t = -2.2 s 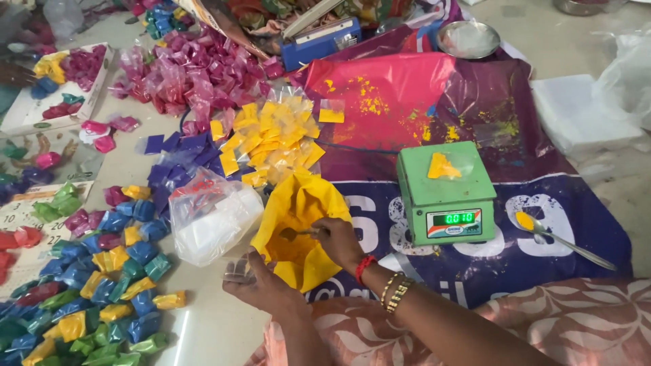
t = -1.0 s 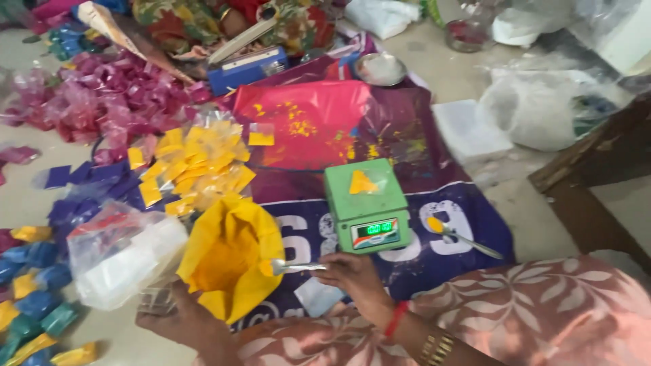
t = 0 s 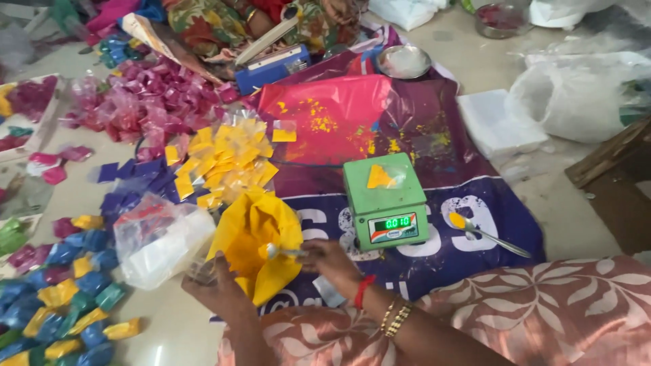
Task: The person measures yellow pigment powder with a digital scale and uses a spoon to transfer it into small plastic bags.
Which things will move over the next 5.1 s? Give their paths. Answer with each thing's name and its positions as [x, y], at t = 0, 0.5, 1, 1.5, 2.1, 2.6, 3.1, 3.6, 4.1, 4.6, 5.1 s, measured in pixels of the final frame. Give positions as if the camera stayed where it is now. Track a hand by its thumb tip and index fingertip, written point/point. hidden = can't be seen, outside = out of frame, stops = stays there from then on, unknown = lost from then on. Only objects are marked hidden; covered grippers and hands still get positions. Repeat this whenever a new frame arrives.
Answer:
small metal spoon: [288, 252] [265, 258] [265, 258] [265, 258] [271, 263] [288, 251] [260, 244] [268, 252] [272, 253] [277, 254] [266, 262]
small clear packet of yellow powder: [384, 178] [384, 178] [352, 147] [322, 134] [322, 134] [322, 134] hidden hidden hidden hidden hidden
small clear plastic bag for yellow powder: [201, 271] [205, 270] [220, 261] [222, 256] [239, 284] [233, 265] [225, 272] [228, 272] [261, 246] [292, 261] [266, 264]
left hand: [219, 256]/[196, 264] [220, 253]/[200, 259] [239, 250]/[216, 253] [235, 245]/[216, 250] [257, 276]/[224, 287] [254, 259]/[233, 257] [239, 263]/[219, 269] [248, 266]/[217, 269] [285, 257]/[253, 248] [312, 262]/[290, 243] [286, 255]/[263, 244]
right hand: [309, 254]/[303, 247] [398, 181]/[410, 183] [357, 140]/[358, 139] [281, 205]/[278, 205] [295, 261]/[289, 257] [317, 256]/[304, 246] [280, 250]/[263, 244] [289, 248]/[282, 246] [272, 245]/[264, 234] [294, 278]/[289, 266] [284, 230]/[282, 225]

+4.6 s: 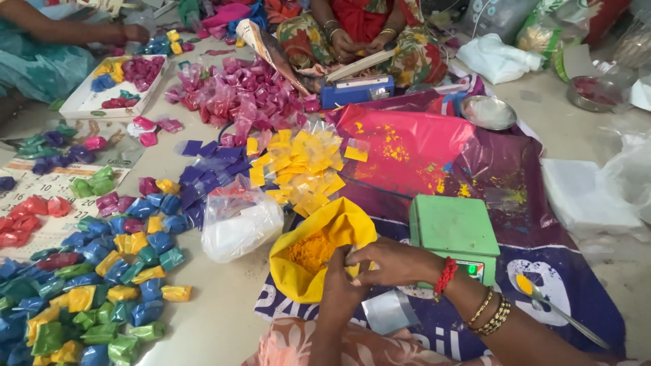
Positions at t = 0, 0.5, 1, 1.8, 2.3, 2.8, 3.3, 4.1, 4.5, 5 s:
small metal spoon: [348, 254] [334, 261] [333, 256] [354, 228] [358, 224] [342, 218] [340, 243] [361, 221] [331, 242] [362, 245]
small clear plastic bag for yellow powder: [353, 266] [324, 264] [284, 253] [311, 250] [328, 247] [320, 247] [290, 256] [314, 251] [323, 253] [318, 250]
left hand: [370, 274]/[352, 249] [345, 260]/[325, 243] [303, 244]/[278, 242] [329, 254]/[299, 237] [342, 256]/[310, 237] [335, 249]/[304, 234] [306, 245]/[280, 242] [332, 252]/[299, 236] [342, 255]/[311, 235] [328, 247]/[313, 231]
right hand: [357, 283]/[351, 270] [354, 235]/[352, 229] [343, 259]/[341, 255] [375, 224]/[369, 225] [377, 215]/[370, 215] [369, 225]/[358, 213] [350, 240]/[344, 233] [385, 215]/[377, 216] [357, 251]/[343, 238] [380, 238]/[374, 234]

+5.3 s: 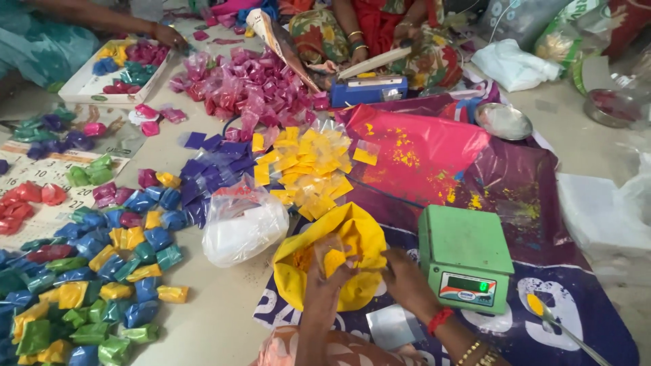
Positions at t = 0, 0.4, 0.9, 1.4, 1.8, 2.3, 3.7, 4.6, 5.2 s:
small metal spoon: [372, 269] [354, 272] [350, 269] stops
small clear plastic bag for yellow powder: [332, 257] [371, 288] [420, 273] [466, 225] stops
small clear plastic bag for yellow powder: hidden hidden hidden hidden hidden hidden [405, 319] [419, 325] [438, 311]
small stack of empty clear plastic bags: [395, 326] [395, 326] [395, 326] [395, 326] [395, 326] [395, 326] [397, 321] [379, 315] [379, 315]
left hand: [349, 264]/[337, 241] [382, 298]/[386, 282] [386, 301]/[379, 283] [377, 292]/[370, 283] [369, 289]/[361, 282] [359, 293]/[353, 284] [387, 308]/[390, 304] [351, 290]/[354, 282] [432, 339]/[436, 303]
right hand: [384, 265]/[383, 252] [386, 294]/[383, 271] [437, 268]/[436, 266] [455, 308]/[450, 306] outside outside [427, 327]/[421, 316] [429, 318]/[432, 313] [435, 315]/[442, 315]

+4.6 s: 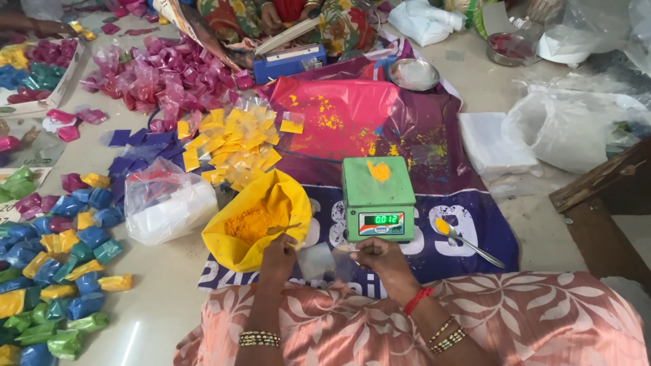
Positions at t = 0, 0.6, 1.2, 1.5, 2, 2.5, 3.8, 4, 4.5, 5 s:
small metal spoon: [282, 228] [282, 228] [282, 228] [282, 228] [282, 228] [282, 228] [276, 222] [283, 213] [414, 210] [397, 192]
small clear plastic bag for yellow powder: [346, 262] [361, 248] [359, 246] [368, 254] [362, 255] [357, 248] [237, 239] [238, 238] stops
left hand: [292, 248]/[294, 241] [357, 271]/[357, 241] [353, 258]/[351, 254] [364, 265]/[360, 252] [370, 269]/[360, 237] [366, 265]/[354, 236] [254, 227]/[232, 225] [256, 228]/[235, 226] [259, 230]/[239, 227] [262, 232]/[242, 228]
right hand: [353, 255]/[356, 251] [361, 253]/[366, 251] [368, 260]/[359, 250] [370, 259]/[364, 250] [366, 254]/[361, 245] [357, 258]/[357, 240] [292, 234]/[282, 224] [303, 228]/[297, 216] [429, 224]/[428, 217] [403, 204]/[401, 195]

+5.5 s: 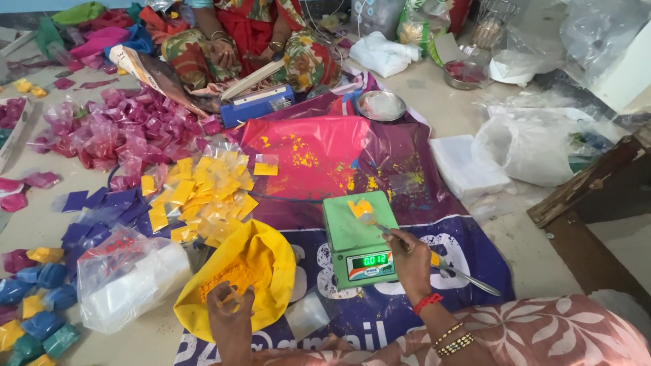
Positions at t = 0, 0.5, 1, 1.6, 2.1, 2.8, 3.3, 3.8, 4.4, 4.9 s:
small metal spoon: [384, 230] [397, 240] [325, 262] [281, 291] [260, 290] [256, 288] [260, 286] [265, 285] [275, 303] [285, 270]
small clear plastic bag for yellow powder: [361, 209] [361, 209] [361, 209] [361, 209] [361, 209] [359, 198] [308, 166] [286, 163] stops
small clear plastic bag for yellow powder: [230, 300] [250, 295] [274, 287] [283, 290] [263, 286] [262, 288] [266, 287] [273, 278] [280, 288] [271, 286]
left hand: [251, 289]/[228, 286] [270, 291]/[246, 277] [289, 292]/[262, 269] [297, 295]/[275, 269] [284, 285]/[266, 272] [285, 286]/[266, 267] [287, 286]/[267, 266] [288, 285]/[267, 267] [296, 298]/[271, 270] [281, 290]/[253, 271]
right hand: [390, 237]/[390, 231] [409, 253]/[407, 246] [359, 269]/[352, 258] [308, 296]/[296, 285] [366, 220]/[358, 195] [368, 212]/[363, 203] [314, 152]/[313, 155] [263, 283]/[255, 257] [300, 295]/[288, 286] [321, 265]/[312, 254]

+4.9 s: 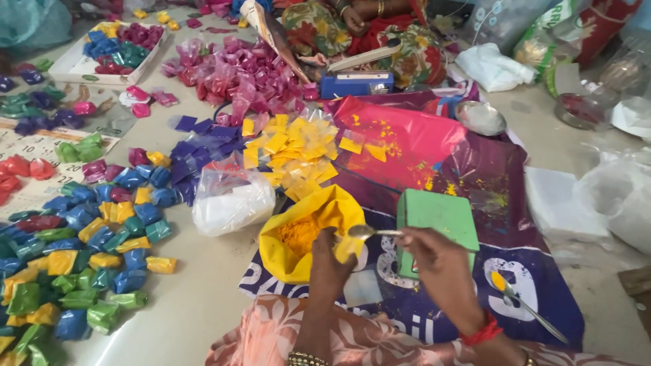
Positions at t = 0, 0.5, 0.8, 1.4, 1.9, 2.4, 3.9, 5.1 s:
small metal spoon: [382, 233] [335, 219] [319, 228] [338, 234] [349, 227] [369, 214] [348, 224] [357, 209]
small clear plastic bag for yellow powder: [347, 249] [280, 243] [273, 237] [285, 238] [303, 234] [323, 231] [294, 232] [317, 232]
left hand: [354, 255]/[335, 230] [296, 233]/[278, 228] [290, 229]/[274, 226] [303, 234]/[281, 227] [318, 236]/[292, 225] [333, 243]/[308, 223] [311, 231]/[293, 222] [331, 241]/[303, 220]
right hand: [411, 241]/[403, 229] [343, 222]/[339, 218] [334, 227]/[328, 225] [359, 231]/[353, 232] [373, 229]/[366, 228] [395, 217]/[389, 214] [364, 225]/[360, 222] [390, 203]/[382, 202]

